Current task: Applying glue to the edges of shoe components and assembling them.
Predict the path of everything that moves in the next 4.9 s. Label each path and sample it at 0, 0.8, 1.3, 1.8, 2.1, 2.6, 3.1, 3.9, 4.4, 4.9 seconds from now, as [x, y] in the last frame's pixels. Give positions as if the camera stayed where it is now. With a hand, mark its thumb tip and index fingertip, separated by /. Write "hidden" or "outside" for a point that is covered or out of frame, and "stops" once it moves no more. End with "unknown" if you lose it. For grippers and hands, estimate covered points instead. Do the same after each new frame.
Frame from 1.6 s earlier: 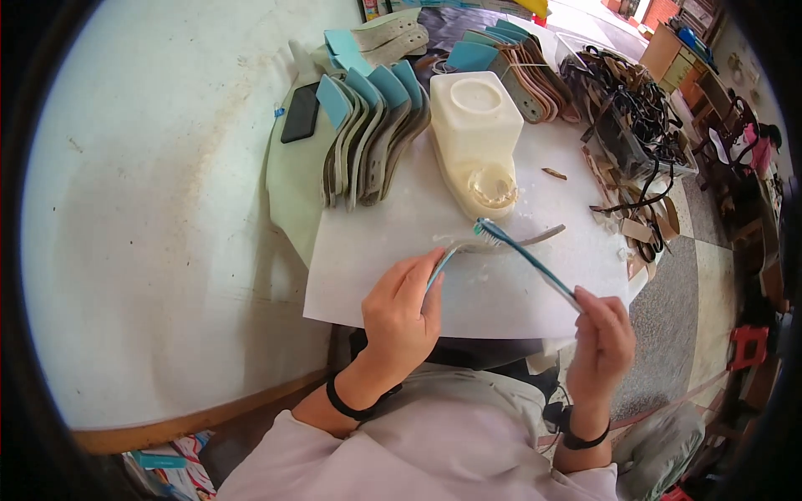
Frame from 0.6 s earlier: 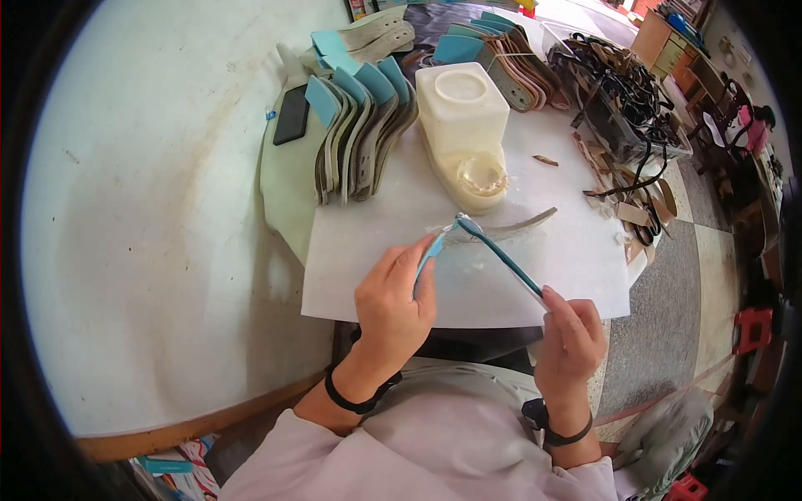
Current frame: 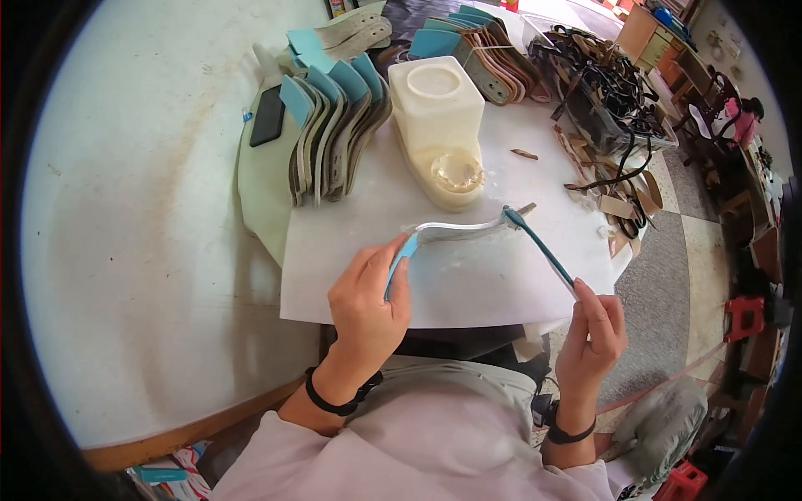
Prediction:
teal toothbrush: [544, 249] [567, 233] [631, 229] [637, 234] [629, 236] [573, 266] [531, 279] [534, 256] [534, 232] [528, 241]
grey insole with blue tip: [454, 228] [462, 230] [447, 229] [458, 280] [461, 275] [468, 263] [453, 245] stops
left hand: [399, 262]/[402, 238] [396, 262]/[397, 240] [371, 250]/[362, 222] [375, 280]/[395, 258] [384, 257]/[393, 259] [364, 274]/[400, 263] [364, 232]/[392, 242] [350, 228]/[391, 237] stops
right hand: [578, 306]/[577, 281] [597, 287]/[597, 265] [642, 302]/[647, 279] [652, 309]/[652, 283] [643, 313]/[643, 289] [608, 328]/[605, 306] [576, 328]/[573, 312] [572, 303]/[568, 291] [575, 275]/[570, 261] [576, 281]/[573, 266]

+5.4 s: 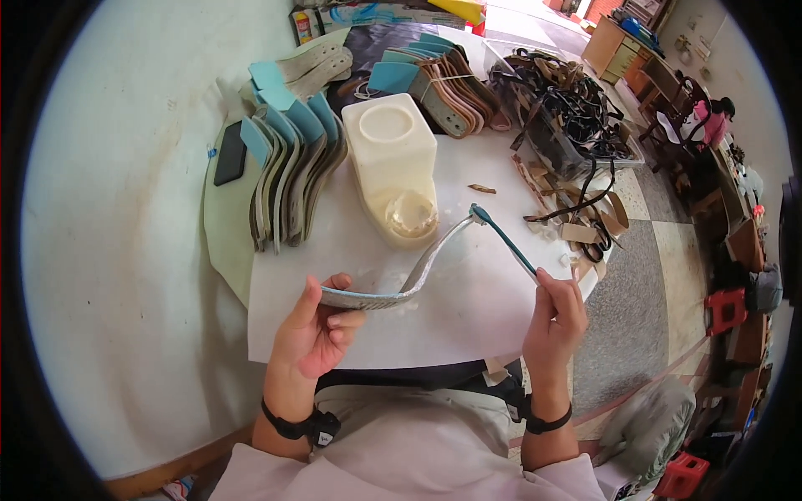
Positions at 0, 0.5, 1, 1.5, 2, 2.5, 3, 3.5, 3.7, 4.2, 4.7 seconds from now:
teal toothbrush: [508, 243] [519, 245] [571, 251] [559, 260] [542, 266] [513, 295] [574, 276] [551, 250] [514, 220] [472, 212] [464, 218]
grey insole with blue tip: [414, 282] [412, 294] [423, 288] [420, 282] [414, 276] [414, 273] [412, 276] [393, 279] [390, 278] [385, 280] [380, 281]
left hand: [305, 272]/[346, 280] [326, 308]/[356, 279] [376, 370]/[387, 368] [361, 360]/[380, 359] [360, 357]/[379, 353] [363, 356]/[382, 352] [367, 360]/[386, 355] [348, 356]/[367, 350] [347, 350]/[366, 347] [330, 334]/[340, 296] [327, 324]/[325, 297]
right hand: [542, 286]/[540, 273] [544, 284]/[541, 273] [596, 300]/[587, 288] [589, 302]/[580, 293] [572, 321]/[571, 309] [546, 339]/[547, 323] [591, 319]/[589, 306] [586, 242]/[578, 233] [550, 213]/[541, 203] [497, 222]/[496, 217] [484, 237]/[493, 232]

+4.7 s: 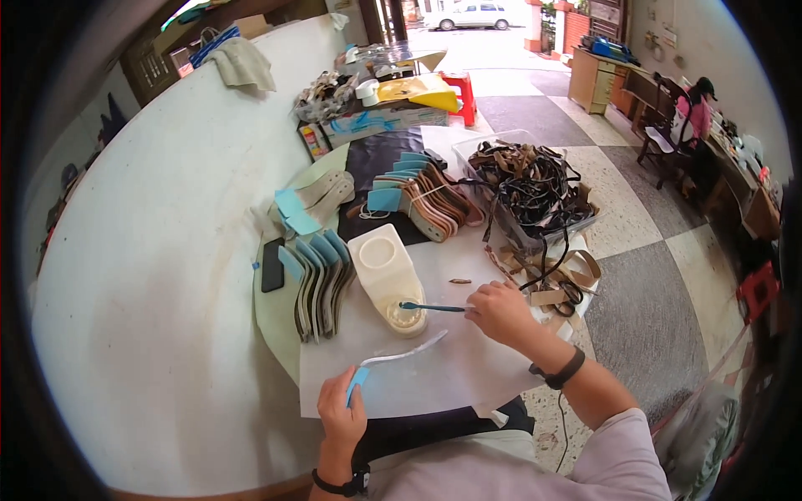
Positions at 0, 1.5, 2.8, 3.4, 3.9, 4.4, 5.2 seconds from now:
teal toothbrush: [441, 308] [385, 317] stops
pink edging strip: [497, 264] [497, 264] [465, 281] [403, 333] [385, 344] [382, 346] [381, 350]
left hand: [356, 388]/[353, 370] [382, 382]/[361, 358] [382, 369]/[365, 341] [390, 367]/[370, 336] [379, 351]/[368, 333] [374, 351]/[369, 339] [369, 353]/[365, 348]
right hand: [470, 315]/[477, 309] [546, 271]/[549, 269] [480, 289]/[469, 290] [416, 330]/[416, 324] [402, 339]/[401, 336] [404, 345]/[393, 340] [393, 341]/[401, 344]

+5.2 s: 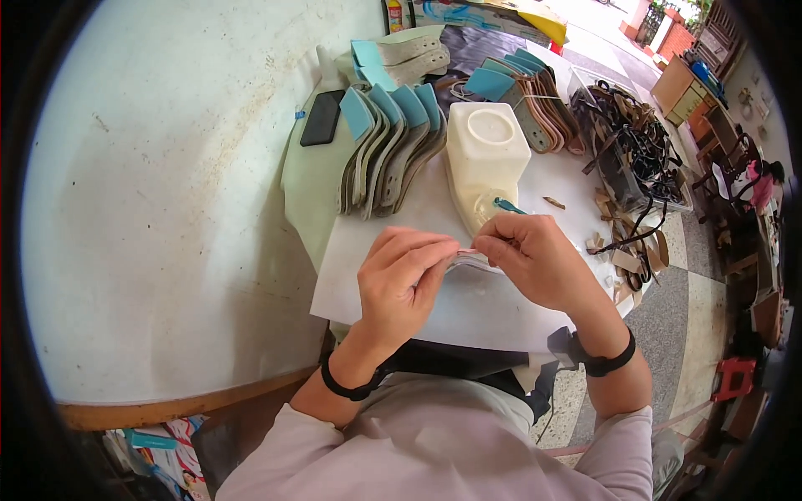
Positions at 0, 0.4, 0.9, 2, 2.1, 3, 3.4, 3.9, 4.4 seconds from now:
left hand: [447, 252]/[452, 242] [454, 258]/[457, 246] [469, 279]/[463, 238] [464, 264]/[460, 258] [464, 264]/[461, 257] [460, 266]/[458, 259] [458, 266]/[459, 259] [460, 272]/[458, 265] [464, 268]/[473, 257]
right hand: [483, 244]/[487, 252] [482, 249]/[480, 246] [491, 257]/[491, 252] [483, 260]/[488, 257] [483, 260]/[488, 257] [488, 260]/[491, 254] stops

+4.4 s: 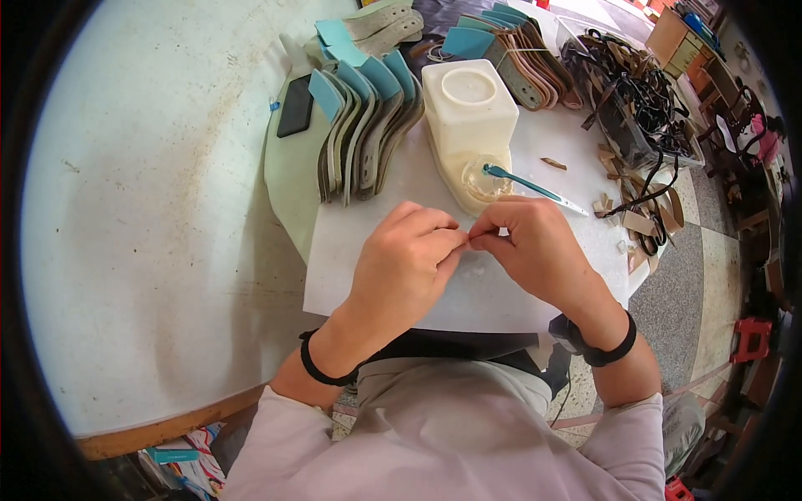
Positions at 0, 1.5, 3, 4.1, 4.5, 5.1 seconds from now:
grey insole with blue tip: hidden [474, 251] hidden [515, 243] [514, 240] [504, 244]
pink edging strip: [467, 240] [475, 245] [488, 243] [516, 250] stops
left hand: [456, 248]/[463, 235] [458, 248]/[461, 239] [474, 253]/[483, 233] [474, 250]/[477, 242] stops
right hand: [480, 242]/[481, 237] [493, 252]/[505, 256] [495, 252]/[502, 253] [554, 260]/[561, 254] [564, 244]/[562, 251] [566, 235]/[563, 242]

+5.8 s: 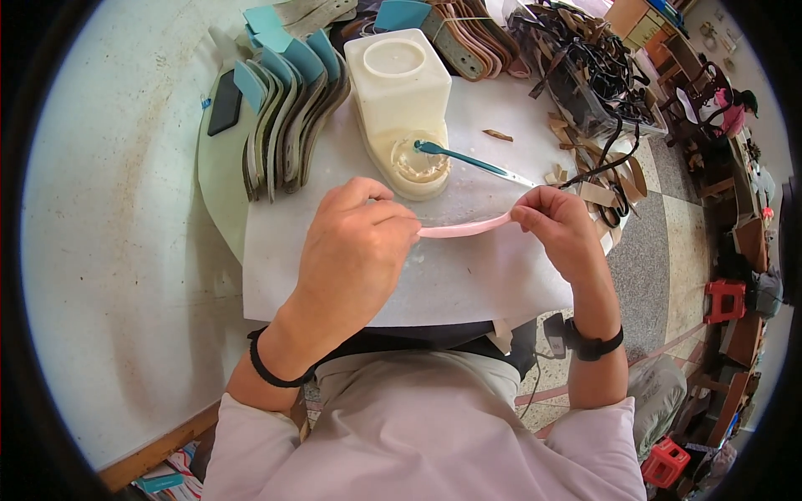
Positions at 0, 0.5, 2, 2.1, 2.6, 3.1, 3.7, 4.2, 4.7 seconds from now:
pink edging strip: [465, 229] [464, 230] [463, 228] [462, 229] [461, 229] [461, 228] [452, 226] stops
right hand: [514, 212]/[512, 215] [510, 212]/[508, 215] [515, 217]/[509, 208] [514, 219]/[509, 210] [513, 228]/[508, 220] [510, 225]/[510, 220] [493, 230]/[488, 229] [466, 235]/[467, 240] [465, 231]/[468, 228]

